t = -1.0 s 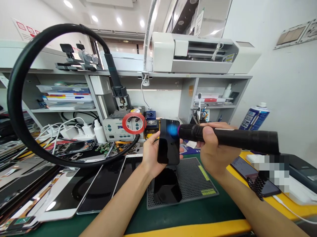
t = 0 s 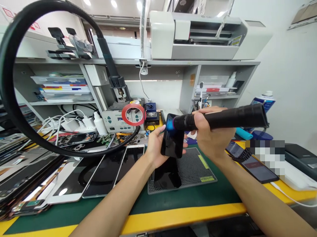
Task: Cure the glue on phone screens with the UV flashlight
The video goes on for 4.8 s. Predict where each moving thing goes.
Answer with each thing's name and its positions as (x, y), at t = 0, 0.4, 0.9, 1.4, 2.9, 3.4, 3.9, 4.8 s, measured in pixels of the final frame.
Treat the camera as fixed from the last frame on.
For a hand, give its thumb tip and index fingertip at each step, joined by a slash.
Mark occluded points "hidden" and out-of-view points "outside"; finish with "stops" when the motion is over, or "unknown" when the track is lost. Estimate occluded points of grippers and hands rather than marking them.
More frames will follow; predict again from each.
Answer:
black UV flashlight: (219, 119) (214, 123) (210, 130) (216, 133) (235, 118) (229, 109) (228, 108) (217, 111)
black notched phone screen: (173, 136) (171, 134) (168, 129) (167, 129) (170, 130) (171, 133) (171, 132) (162, 135)
left hand: (167, 126)/(182, 131) (165, 125)/(177, 127) (160, 122)/(172, 122) (159, 121)/(171, 119) (161, 122)/(180, 126) (163, 122)/(182, 126) (163, 123)/(182, 127) (163, 128)/(164, 130)
right hand: (196, 113)/(199, 113) (192, 119)/(192, 120) (185, 128)/(187, 129) (186, 132)/(189, 135) (212, 108)/(211, 110) (221, 99)/(210, 103) (222, 98)/(212, 102) (212, 101)/(211, 113)

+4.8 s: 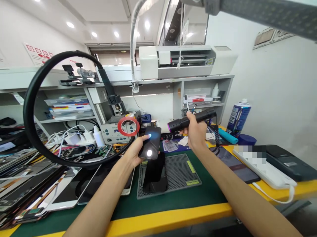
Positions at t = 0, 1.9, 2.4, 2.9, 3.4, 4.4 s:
black UV flashlight: (192, 120) (187, 123) stops
black notched phone screen: (151, 143) (182, 172) stops
black phone screen with silver back and flex cable: hidden hidden hidden hidden (6, 205) (31, 236)
left hand: (151, 137)/(153, 139) (150, 178)/(148, 172) (34, 223)/(40, 210) (28, 233)/(29, 224) (6, 228)/(19, 216) outside
right hand: (187, 112)/(188, 121) (178, 122)/(183, 129) (181, 119)/(185, 129) (181, 119)/(185, 129) (181, 121)/(184, 132) (182, 119)/(185, 124)

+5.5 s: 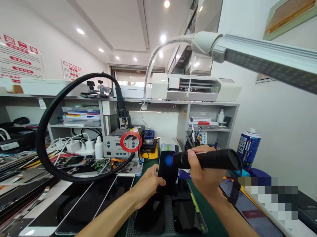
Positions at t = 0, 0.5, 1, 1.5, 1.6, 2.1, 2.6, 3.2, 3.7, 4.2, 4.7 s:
black UV flashlight: (206, 159) (179, 186) (183, 184) (203, 162) (203, 162) (201, 164) (201, 163) (214, 146) (209, 147) (201, 163) (193, 168)
black phone screen with silver back and flex cable: (168, 171) (163, 164) (163, 164) (164, 169) (164, 170) (161, 172) (160, 172) (165, 176) (165, 177) (164, 176) (160, 169)
left hand: (166, 184)/(164, 172) (163, 185)/(167, 168) (163, 183)/(168, 166) (164, 182)/(169, 167) (164, 182)/(169, 168) (161, 172)/(165, 164) (153, 158)/(172, 171) (159, 163)/(176, 179) (160, 163)/(177, 179) (159, 163)/(177, 176) (154, 160)/(170, 168)
right hand: (190, 151)/(192, 153) (170, 183)/(174, 176) (175, 177)/(181, 172) (189, 150)/(191, 153) (189, 150)/(190, 152) (185, 152)/(188, 156) (186, 152)/(188, 153) (208, 136)/(209, 142) (197, 138)/(199, 145) (181, 156)/(187, 155) (175, 162)/(177, 163)

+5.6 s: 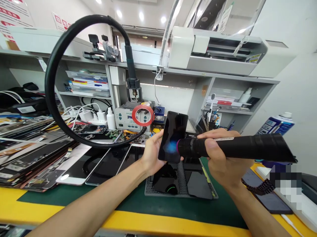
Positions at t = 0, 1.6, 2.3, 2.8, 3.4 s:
black UV flashlight: (233, 147) hidden (264, 125) (266, 124) (256, 123)
black phone screen with silver back and flex cable: (173, 137) (176, 141) (178, 145) (192, 154) (191, 163)
left hand: (165, 130)/(179, 133) (169, 133)/(187, 143) (179, 136)/(187, 145) (203, 162)/(188, 149) (212, 172)/(191, 154)

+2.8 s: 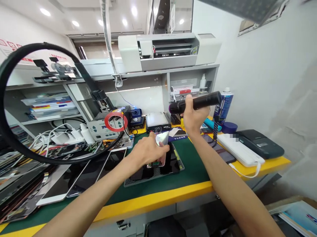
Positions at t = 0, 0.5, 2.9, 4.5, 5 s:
black phone screen with silver back and flex cable: (161, 142) (167, 151) (165, 160) stops
black punch-hole phone screen: hidden hidden hidden outside (45, 197)
left hand: (166, 146)/(157, 139) (178, 151)/(163, 142) (17, 226)/(27, 204) outside outside/(10, 231)

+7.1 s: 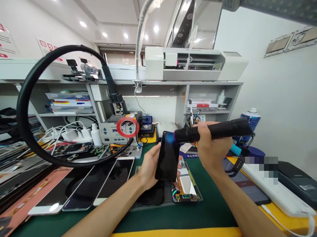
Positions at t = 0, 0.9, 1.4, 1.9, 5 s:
black UV flashlight: (212, 131) (215, 145) (185, 178) hidden hidden
black punch-hole phone screen: (168, 156) (168, 156) (167, 156) (166, 154) (162, 149)
left hand: (162, 142)/(180, 153) (161, 144)/(180, 156) (160, 144)/(173, 147) (158, 143)/(171, 144) (153, 140)/(173, 148)
right hand: (200, 122)/(198, 127) (197, 133)/(199, 134) (172, 175)/(179, 170) unknown

